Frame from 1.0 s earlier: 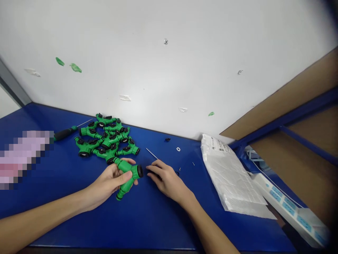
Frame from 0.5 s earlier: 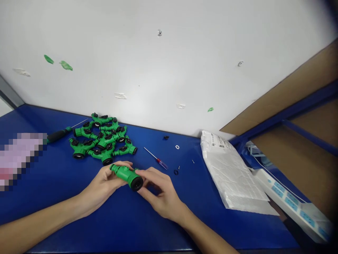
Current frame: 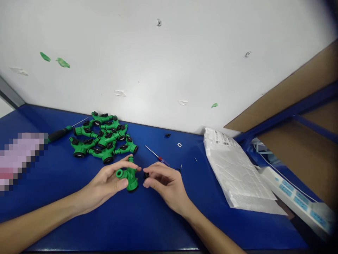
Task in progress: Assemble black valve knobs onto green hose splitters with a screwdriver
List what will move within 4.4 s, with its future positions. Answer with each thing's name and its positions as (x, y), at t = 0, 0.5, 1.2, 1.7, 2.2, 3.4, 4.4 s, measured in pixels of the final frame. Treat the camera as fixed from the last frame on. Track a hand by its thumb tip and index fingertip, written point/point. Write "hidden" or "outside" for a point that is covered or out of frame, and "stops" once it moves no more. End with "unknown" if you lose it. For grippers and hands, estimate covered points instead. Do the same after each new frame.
green Y-shaped hose splitter: (129, 176) (131, 182) (131, 183) (132, 183) (132, 186) (132, 183) (127, 179)
black valve knob: (146, 176) (140, 181) (138, 183) (138, 183) (139, 186) (138, 183) (127, 177)
left hand: (128, 176)/(135, 168) (133, 187)/(138, 166) (134, 192)/(141, 172) (134, 188)/(140, 168) (134, 187)/(142, 170) (133, 183)/(139, 166) (133, 177)/(133, 179)
right hand: (143, 181)/(140, 172) (141, 183)/(135, 180) (138, 188)/(135, 182) (140, 186)/(133, 179) (139, 190)/(132, 183) (137, 189)/(133, 183) (197, 159)/(198, 157)

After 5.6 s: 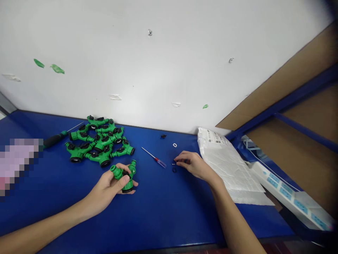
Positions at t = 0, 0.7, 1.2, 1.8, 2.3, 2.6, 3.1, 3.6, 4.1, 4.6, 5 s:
green Y-shaped hose splitter: (126, 178) (126, 179) (127, 180) (126, 180) (126, 180) (126, 181) (126, 181) (126, 181) (126, 180) (123, 176) (121, 171)
black valve knob: (126, 174) (126, 176) (128, 179) (129, 180) (130, 181) (130, 180) (130, 180) (130, 180) (130, 179) (125, 174) (123, 169)
small red-handled screwdriver: (156, 159) (156, 159) (156, 159) (156, 159) (156, 159) (156, 159) (156, 159) (156, 159) (156, 159) (155, 160) (153, 168)
tiny silver screw: (174, 164) (129, 179) (128, 181) (128, 181) (128, 181) (129, 181) (128, 181) (128, 181) (128, 181) (125, 174) (124, 169)
left hand: (131, 173)/(130, 175) (127, 170)/(131, 178) (127, 173)/(131, 181) (128, 174)/(130, 182) (128, 175)/(130, 182) (128, 174)/(129, 181) (128, 175)/(130, 181) (127, 174)/(129, 180) (128, 174)/(129, 181) (125, 167)/(127, 175) (121, 162)/(123, 169)
right hand: (176, 162)/(173, 163) (134, 180)/(129, 184) (134, 181)/(129, 186) (129, 183)/(130, 186) (130, 184)/(128, 182) (132, 183)/(129, 183) (134, 181)/(129, 185) (134, 181)/(130, 183) (131, 184)/(128, 184) (159, 163)/(160, 161) (162, 170)/(156, 165)

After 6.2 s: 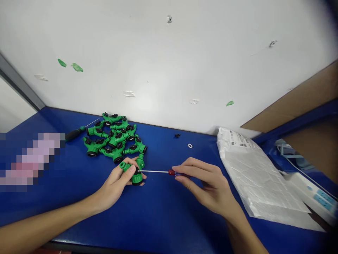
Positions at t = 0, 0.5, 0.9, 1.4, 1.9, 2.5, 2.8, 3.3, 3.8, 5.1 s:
small red-handled screwdriver: (168, 172) (170, 172) (168, 173) (167, 172) (167, 176) (169, 177) (169, 177) (165, 187) (170, 183) (183, 168)
left hand: (137, 164)/(138, 172) (137, 169)/(140, 175) (136, 167)/(139, 174) (135, 164)/(137, 171) (135, 165)/(138, 172) (137, 169)/(139, 174) (138, 169)/(139, 175) (137, 166)/(136, 174) (138, 171)/(138, 178) (134, 165)/(135, 166)
right hand: (179, 177)/(171, 171) (175, 175)/(173, 169) (180, 172)/(175, 170) (174, 174)/(170, 171) (171, 179)/(170, 177) (170, 180)/(170, 177) (171, 179)/(171, 178) (168, 189)/(166, 188) (170, 185)/(168, 181) (182, 163)/(180, 170)

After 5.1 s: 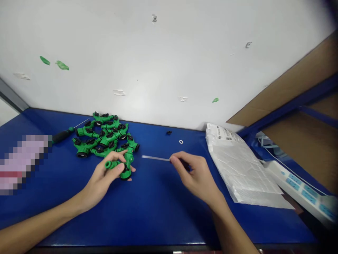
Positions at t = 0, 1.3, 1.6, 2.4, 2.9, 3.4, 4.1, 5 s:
green Y-shaped hose splitter: (123, 167) (124, 168) (126, 173) (126, 180) (125, 176) (127, 177) (124, 181) (125, 182)
black valve knob: (125, 168) (121, 175) (128, 180) (130, 187) (126, 182) (127, 183) (130, 189) (130, 188)
black valve knob: (168, 133) (153, 152) (134, 166) (135, 170) stops
small red-handled screwdriver: (169, 160) (147, 156) stops
left hand: (125, 162)/(126, 163) (120, 169)/(126, 154) (127, 178)/(128, 150) (130, 192)/(129, 155) (127, 182)/(128, 152) (127, 183)/(133, 156) (128, 190)/(129, 154) (129, 191)/(127, 155)
right hand: (171, 157)/(170, 164) (151, 155)/(151, 150) (131, 171)/(136, 173) (131, 175)/(137, 180) (136, 172)/(130, 165) (141, 174)/(131, 169) (132, 174)/(136, 166) (134, 177)/(135, 171)

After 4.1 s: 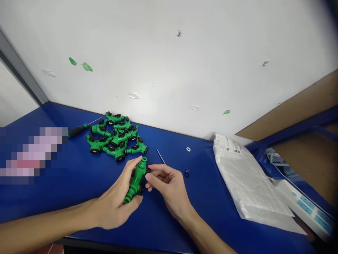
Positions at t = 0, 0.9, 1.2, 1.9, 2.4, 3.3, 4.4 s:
black valve knob: (140, 190) (141, 189) (141, 192) (136, 181) (137, 181) (138, 185) (139, 189)
tiny silver screw: (187, 171) (187, 171) (187, 171) (187, 171) (188, 166) (152, 174) (151, 177)
left hand: (138, 191)/(142, 156) (140, 192)/(139, 156) (142, 196)/(141, 158) (136, 177)/(140, 153) (136, 179)/(143, 156) (138, 185)/(145, 158) (141, 194)/(145, 160)
right hand: (145, 175)/(147, 168) (146, 178)/(147, 173) (145, 178)/(144, 181) (191, 169)/(185, 168) (186, 166)/(184, 166) (157, 174)/(149, 177) (156, 178)/(150, 185)

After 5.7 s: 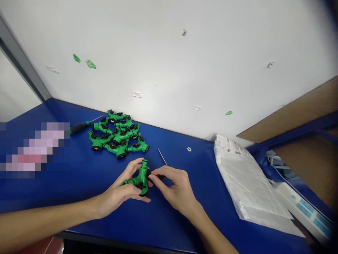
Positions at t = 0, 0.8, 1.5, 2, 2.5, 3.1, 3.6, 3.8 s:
right hand: (152, 174)/(149, 178) (156, 177)/(150, 178) (155, 177)/(151, 180) (156, 178)/(149, 179) (151, 179)/(152, 174) (155, 177)/(152, 183) (154, 177)/(152, 183) (154, 177)/(152, 186)

